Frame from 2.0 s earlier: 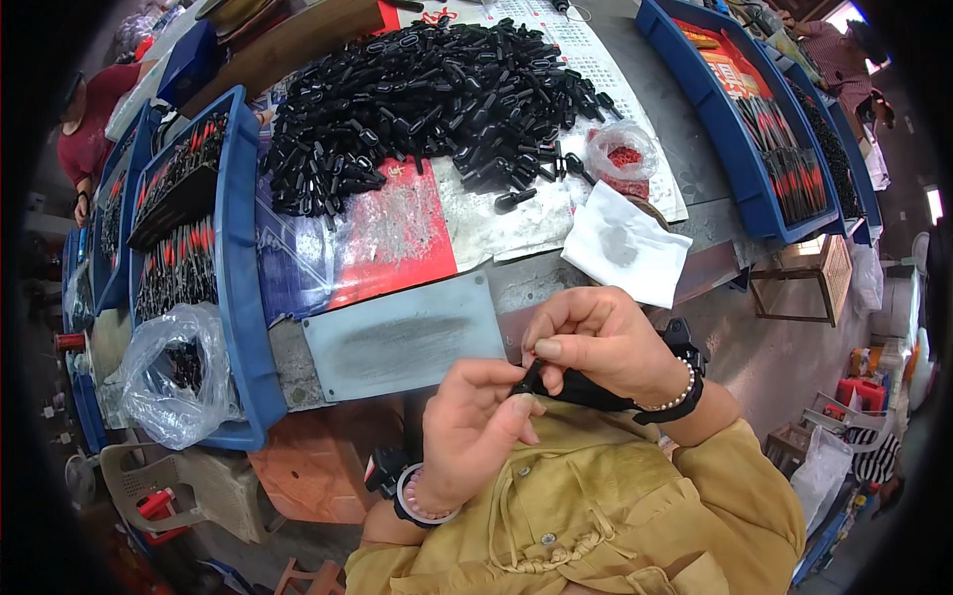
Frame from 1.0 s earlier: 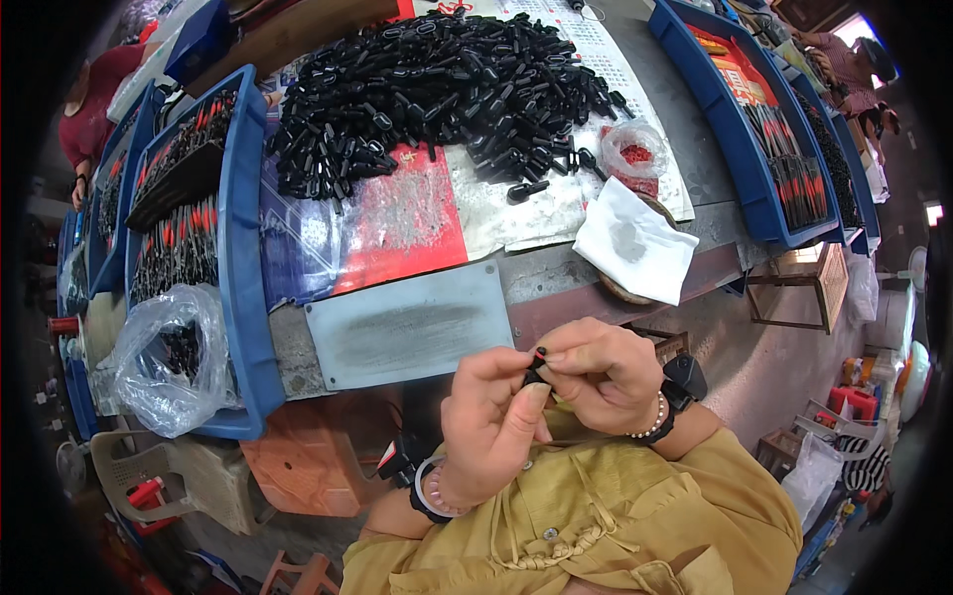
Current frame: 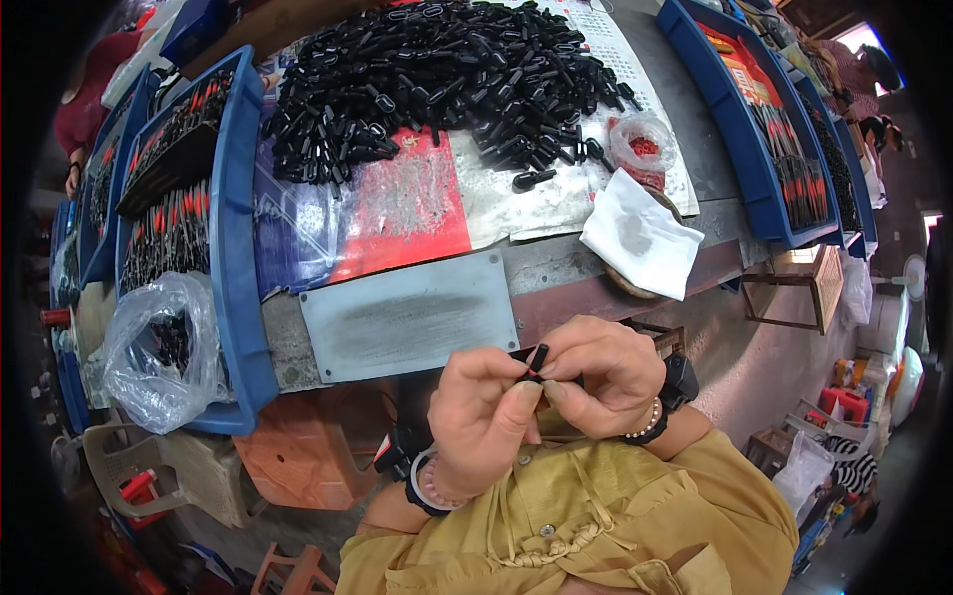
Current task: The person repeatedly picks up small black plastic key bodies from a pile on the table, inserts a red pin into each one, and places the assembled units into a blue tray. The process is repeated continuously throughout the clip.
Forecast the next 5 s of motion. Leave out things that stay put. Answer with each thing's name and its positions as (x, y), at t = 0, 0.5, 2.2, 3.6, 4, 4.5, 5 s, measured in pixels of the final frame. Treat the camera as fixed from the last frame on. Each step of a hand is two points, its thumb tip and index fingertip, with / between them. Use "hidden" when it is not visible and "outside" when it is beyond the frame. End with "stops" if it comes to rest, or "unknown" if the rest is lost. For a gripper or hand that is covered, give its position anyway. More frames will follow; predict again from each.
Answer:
black plastic key body: hidden hidden hidden (540, 304) (535, 320) (606, 315) (589, 325)
left hand: (529, 391)/(511, 359) (524, 390)/(506, 347) (331, 165)/(319, 138) (542, 318)/(532, 255) (522, 314)/(518, 283) (596, 272)/(610, 258) (546, 213)/(560, 204)
right hand: (548, 375)/(552, 369) (555, 366)/(544, 357) (568, 372)/(565, 368) (571, 278)/(547, 234) (556, 346)/(541, 302) (603, 313)/(592, 284) (599, 341)/(562, 301)

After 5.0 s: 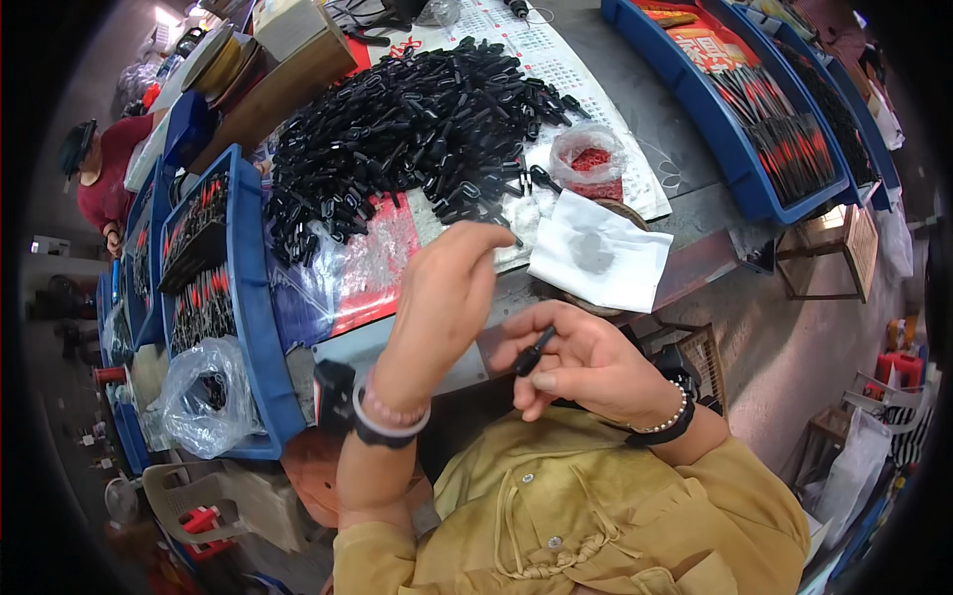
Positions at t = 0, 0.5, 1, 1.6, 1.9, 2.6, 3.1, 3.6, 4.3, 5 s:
black plastic key body: (532, 354) (564, 335) (539, 355) (460, 379) (477, 379) (521, 372) (518, 383) (520, 405) (514, 409) (510, 415)
small red pin: hidden hidden hidden hidden hidden (541, 332) (526, 357) (536, 390) hidden hidden
left hand: (487, 254)/(503, 242) (496, 322)/(500, 293) (537, 366)/(524, 312) (444, 386)/(466, 358) (462, 384)/(487, 356) (501, 384)/(524, 358) (510, 403)/(515, 366) (514, 420)/(508, 388) (514, 429)/(498, 385) (508, 435)/(494, 393)
right hand: (538, 370)/(507, 334) (585, 318)/(557, 300) (564, 336)/(545, 305) (592, 160)/(591, 157) (593, 156)/(594, 151) (552, 330)/(548, 324) (538, 351)/(530, 349) (540, 393)/(533, 378) (534, 388)/(531, 380) (525, 410)/(520, 392)

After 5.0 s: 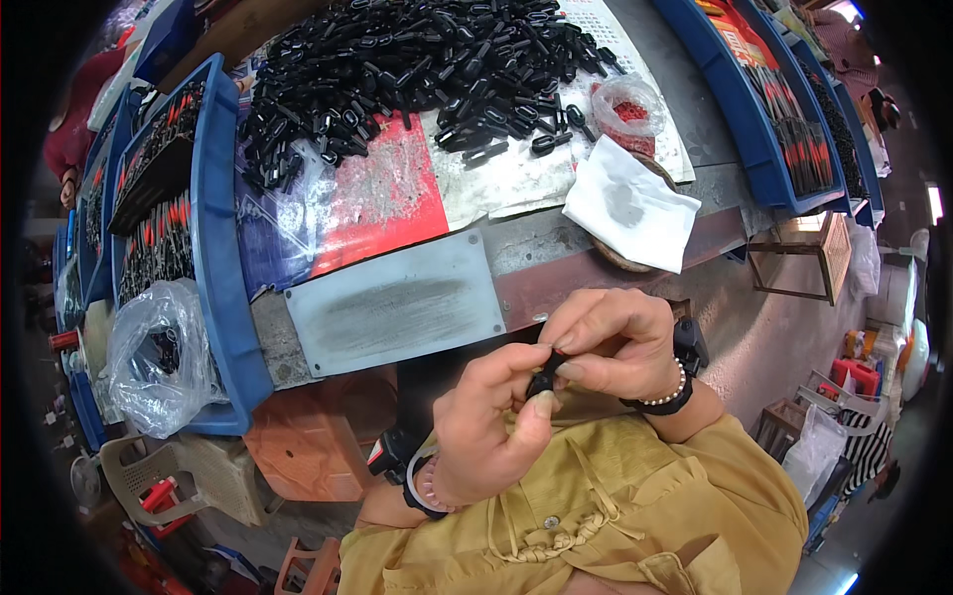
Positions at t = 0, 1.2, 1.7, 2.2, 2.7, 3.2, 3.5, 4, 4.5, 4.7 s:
black plastic key body: (545, 375) (543, 373) (538, 361) (534, 364) (539, 367) (531, 352) (533, 357) (475, 354) hidden hidden
small red pin: hidden hidden hidden (538, 352) (543, 355) (533, 355) (533, 355) (477, 353) hidden hidden
left hand: (535, 399)/(524, 349) (547, 391)/(527, 346) (527, 386)/(507, 346) (524, 388)/(505, 343) (529, 389)/(509, 345) (520, 371)/(503, 334) (513, 375)/(510, 338) (443, 375)/(440, 335) (164, 339)/(138, 312) (320, 193)/(299, 167)
right hand: (564, 369)/(567, 348) (549, 369)/(553, 350) (545, 367)/(550, 346) (547, 362)/(550, 339) (551, 369)/(554, 353) (567, 349)/(557, 337) (564, 365)/(551, 352) (575, 337)/(559, 318) (570, 339)/(553, 325) (583, 347)/(566, 338)

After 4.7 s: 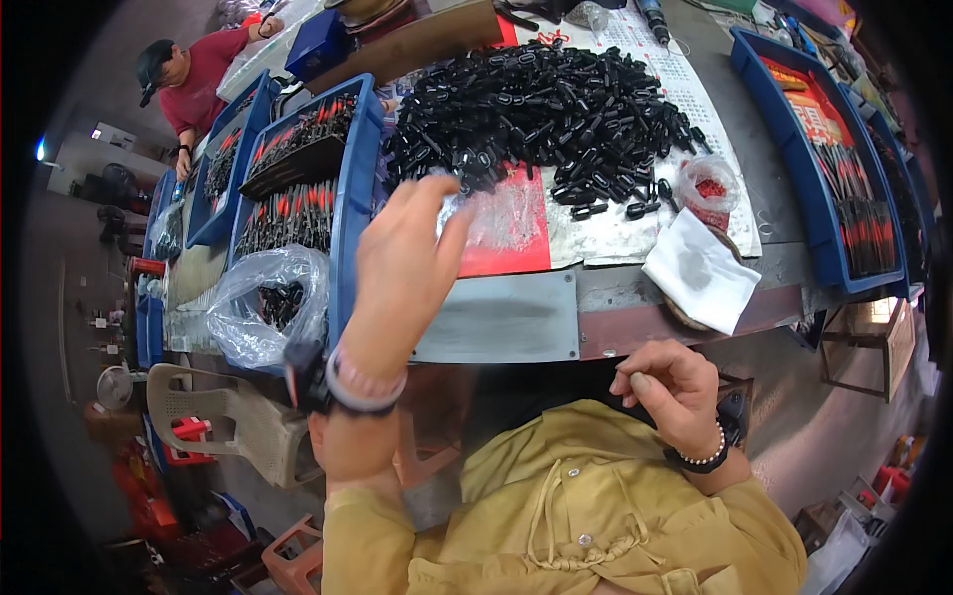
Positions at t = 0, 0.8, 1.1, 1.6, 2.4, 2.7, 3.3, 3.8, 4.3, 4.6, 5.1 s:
black plastic key body: hidden (515, 247) (552, 299) (511, 195) (646, 320) (576, 338) (559, 386) (574, 381) (600, 373) (610, 378) (605, 384)
small red pin: hidden hidden hidden hidden hidden hidden hidden hidden hidden (625, 341) (613, 359)
left hand: (456, 215)/(442, 191) (499, 249)/(496, 224) (542, 304)/(539, 285) (510, 207)/(507, 186) (628, 327)/(632, 316) (578, 354)/(581, 325) (562, 401)/(569, 374) (574, 399)/(587, 375) (598, 390)/(603, 363) (605, 397)/(618, 367) (599, 404)/(605, 384)
right hand: (636, 379)/(624, 367) (639, 376)/(629, 365) (616, 356)/(607, 343) (646, 333)/(643, 318) (706, 334)/(706, 322) (772, 284)/(769, 275) (705, 191)/(699, 187) (718, 184)/(718, 179) (710, 249)/(708, 243) (642, 335)/(636, 336) (623, 358)/(619, 358)

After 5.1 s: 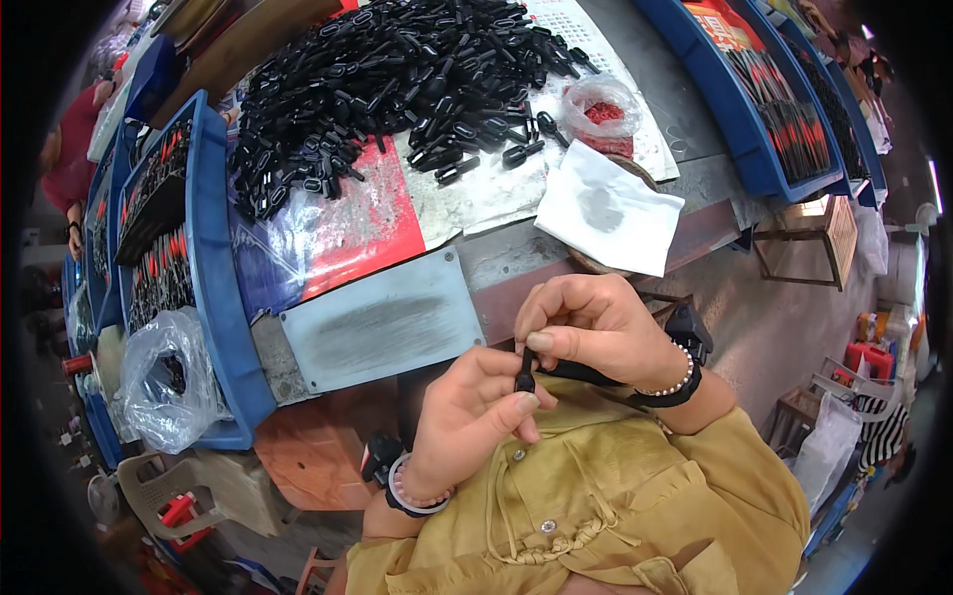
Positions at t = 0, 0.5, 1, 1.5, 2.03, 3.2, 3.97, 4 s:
black plastic key body: (524, 373) (515, 387) (509, 387) (503, 382) (504, 386) hidden hidden hidden
small red pin: (524, 344) (517, 370) (508, 366) (502, 365) (504, 388) hidden hidden hidden
left hand: (524, 396)/(526, 369) (518, 408)/(513, 377) (517, 412)/(482, 349) (509, 411)/(479, 365) (506, 417)/(476, 384) outside (352, 189)/(353, 162) (350, 185)/(348, 161)
right hand: (535, 341)/(531, 340) (530, 374)/(522, 358) (515, 380)/(519, 368) (514, 380)/(517, 366) (524, 396)/(522, 390) (565, 350)/(550, 345) (570, 345)/(561, 337) (569, 348)/(561, 339)

